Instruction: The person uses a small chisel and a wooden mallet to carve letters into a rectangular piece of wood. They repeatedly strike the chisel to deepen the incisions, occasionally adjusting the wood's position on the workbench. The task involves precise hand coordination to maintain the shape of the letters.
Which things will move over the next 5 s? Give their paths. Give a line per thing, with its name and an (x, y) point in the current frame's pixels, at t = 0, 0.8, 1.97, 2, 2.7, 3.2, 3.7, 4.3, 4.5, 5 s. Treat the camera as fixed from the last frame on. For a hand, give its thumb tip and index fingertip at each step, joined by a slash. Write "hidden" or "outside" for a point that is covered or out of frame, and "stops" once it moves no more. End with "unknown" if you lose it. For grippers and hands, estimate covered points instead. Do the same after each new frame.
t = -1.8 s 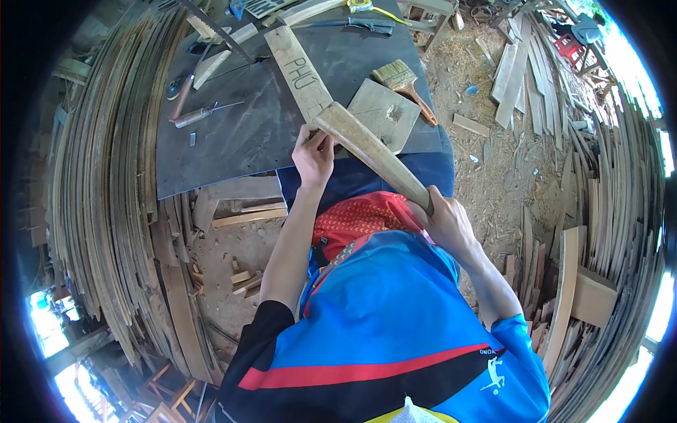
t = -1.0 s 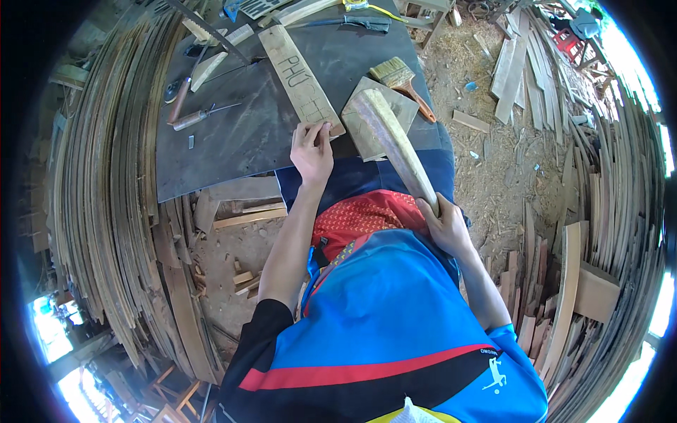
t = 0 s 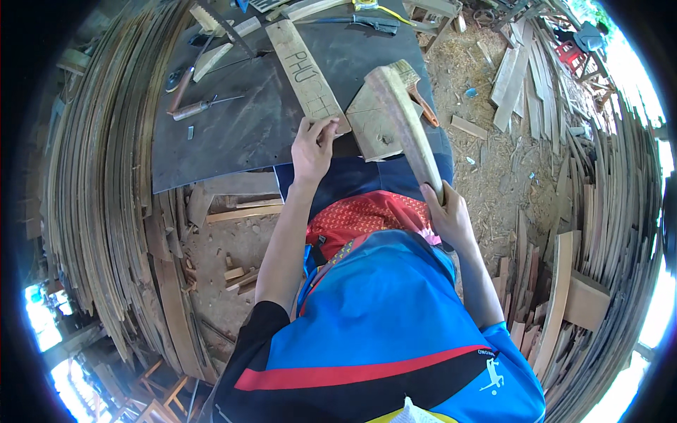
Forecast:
long wooden mallet stick: (407, 130) (385, 151) (375, 146) (383, 144) (399, 127) (396, 121) (376, 146) (408, 141) (404, 140) (402, 140)
left hand: (331, 126)/(334, 121) (333, 121)/(332, 119) (333, 143)/(315, 124) (335, 142)/(316, 123) (345, 135)/(337, 113) (328, 140)/(300, 114) (330, 152)/(314, 136) (331, 123)/(330, 122) (332, 127)/(331, 123) (331, 129)/(331, 124)
right hand: (424, 186)/(432, 198) (408, 206)/(419, 212) (405, 200)/(418, 204) (408, 197)/(420, 204) (420, 182)/(430, 193) (419, 177)/(433, 182) (411, 190)/(428, 188) (425, 189)/(434, 198) (418, 192)/(428, 200) (414, 190)/(424, 200)

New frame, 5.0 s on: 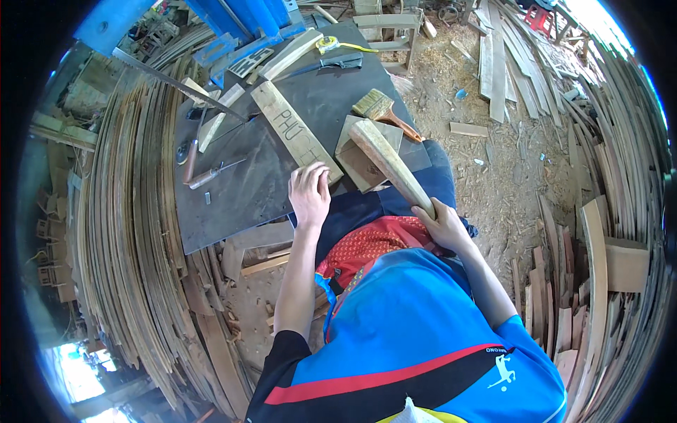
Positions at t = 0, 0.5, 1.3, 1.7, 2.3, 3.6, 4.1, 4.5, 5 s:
long wooden mallet stick: (392, 165) (392, 165) (391, 165) (384, 149) (299, 130) (300, 125) (310, 126) stops
left hand: (326, 173)/(325, 168) (325, 171)/(324, 170) (325, 185)/(324, 181) (331, 187)/(329, 185) (337, 192)/(334, 190) (326, 196)/(323, 192) stops
right hand: (414, 209)/(428, 215) (413, 208)/(425, 214) (415, 209)/(426, 211) (415, 194)/(427, 196) (334, 154)/(350, 154) (334, 153)/(346, 159) stops

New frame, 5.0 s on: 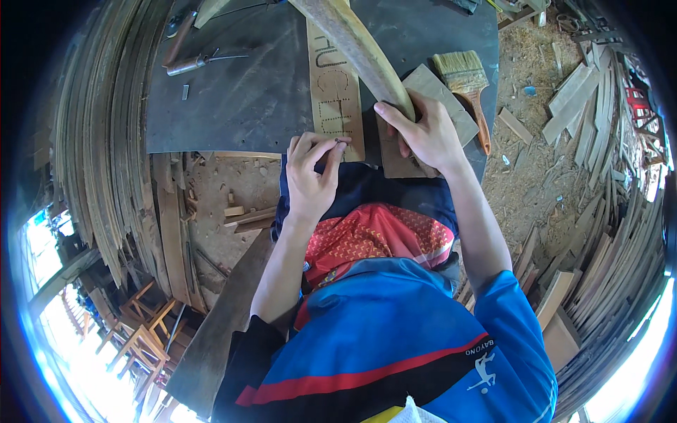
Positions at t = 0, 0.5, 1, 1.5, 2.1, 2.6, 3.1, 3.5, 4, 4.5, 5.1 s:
long wooden mallet stick: (362, 51) (357, 50) (403, 172) (453, 177) (442, 167) (409, 76) (245, 50) (237, 75) (240, 76) (218, 94) (224, 108)
wooden plank lettered PHÚ: (334, 74) (334, 74) (334, 74) (325, 63) (333, 52) (298, 46) (284, 42) stops
tiny metal chisel: (343, 141) (345, 140) hidden hidden hidden hidden (227, 120) (235, 127) (234, 120) (235, 120) hidden
left hand: (336, 145)/(340, 142) (344, 146)/(347, 141) (349, 156)/(350, 151) (357, 156)/(359, 148) (363, 155)/(366, 142) (297, 125)/(294, 114) (227, 121)/(225, 117) (238, 129)/(235, 126) (237, 121)/(233, 118) (237, 125)/(234, 121) (241, 128)/(236, 124)
right hand: (378, 107)/(388, 115) (382, 116)/(398, 117) (443, 236)/(460, 215) (467, 244)/(482, 231) (470, 228)/(484, 215) (442, 150)/(444, 159) (293, 65)/(314, 72) (282, 91)/(303, 97) (280, 96)/(300, 96) (295, 90)/(302, 66) (294, 105)/(309, 77)

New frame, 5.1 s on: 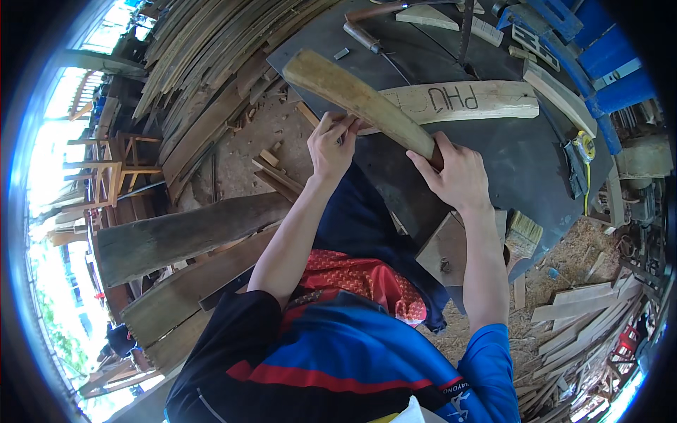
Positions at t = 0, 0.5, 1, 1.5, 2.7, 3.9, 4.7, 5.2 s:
long wooden mallet stick: (363, 103) (364, 110) (362, 89) (394, 73) (346, 110) (376, 96) (376, 96) (366, 104)
right hand: (410, 155)/(434, 144) (404, 158)/(432, 155) (404, 150)/(426, 147) (420, 135)/(436, 135) (391, 165)/(415, 155) (404, 150)/(428, 148) (403, 148)/(425, 151) (398, 153)/(420, 154)

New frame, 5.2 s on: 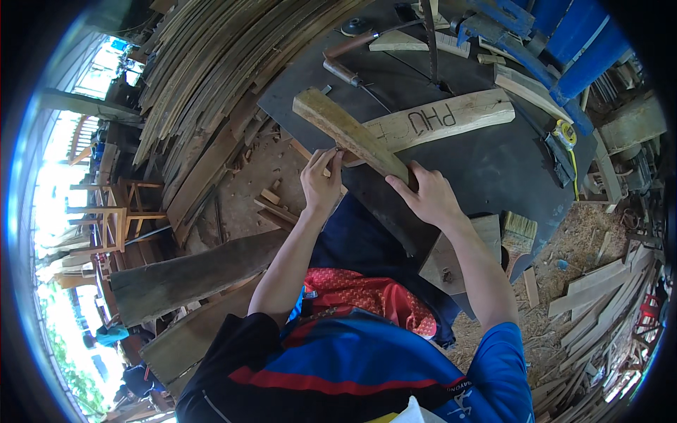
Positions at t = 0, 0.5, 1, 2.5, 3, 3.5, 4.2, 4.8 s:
long wooden mallet stick: (353, 136) (354, 137) (348, 139) (360, 118) (348, 129) (346, 131) (347, 133) (344, 143)

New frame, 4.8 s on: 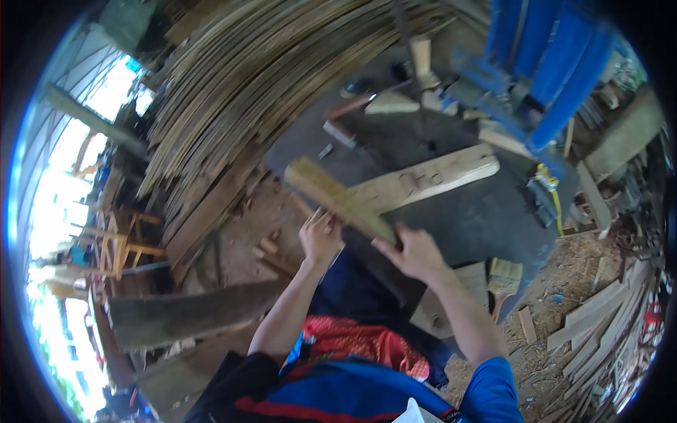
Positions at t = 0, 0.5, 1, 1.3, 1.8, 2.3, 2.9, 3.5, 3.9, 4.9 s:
long wooden mallet stick: (342, 202) (344, 202) (353, 211) (358, 220) (356, 215) (363, 212) (370, 189) (403, 185) (391, 175) (364, 218)
left hand: (337, 217)/(337, 210) (336, 217)/(335, 214) (346, 217)/(345, 216) (347, 221)/(344, 223) (348, 218)/(345, 219) (348, 215)/(347, 213) (342, 207)/(338, 208) (341, 205)/(339, 202) (343, 210)/(340, 210) (347, 214)/(347, 210)
right hand: (375, 243)/(396, 235) (378, 239)/(398, 225) (387, 254)/(414, 246) (385, 265)/(411, 261) (381, 265)/(407, 263) (386, 260)/(412, 259) (396, 230)/(405, 241) (415, 217)/(416, 230) (409, 223)/(417, 234) (389, 267)/(414, 263)

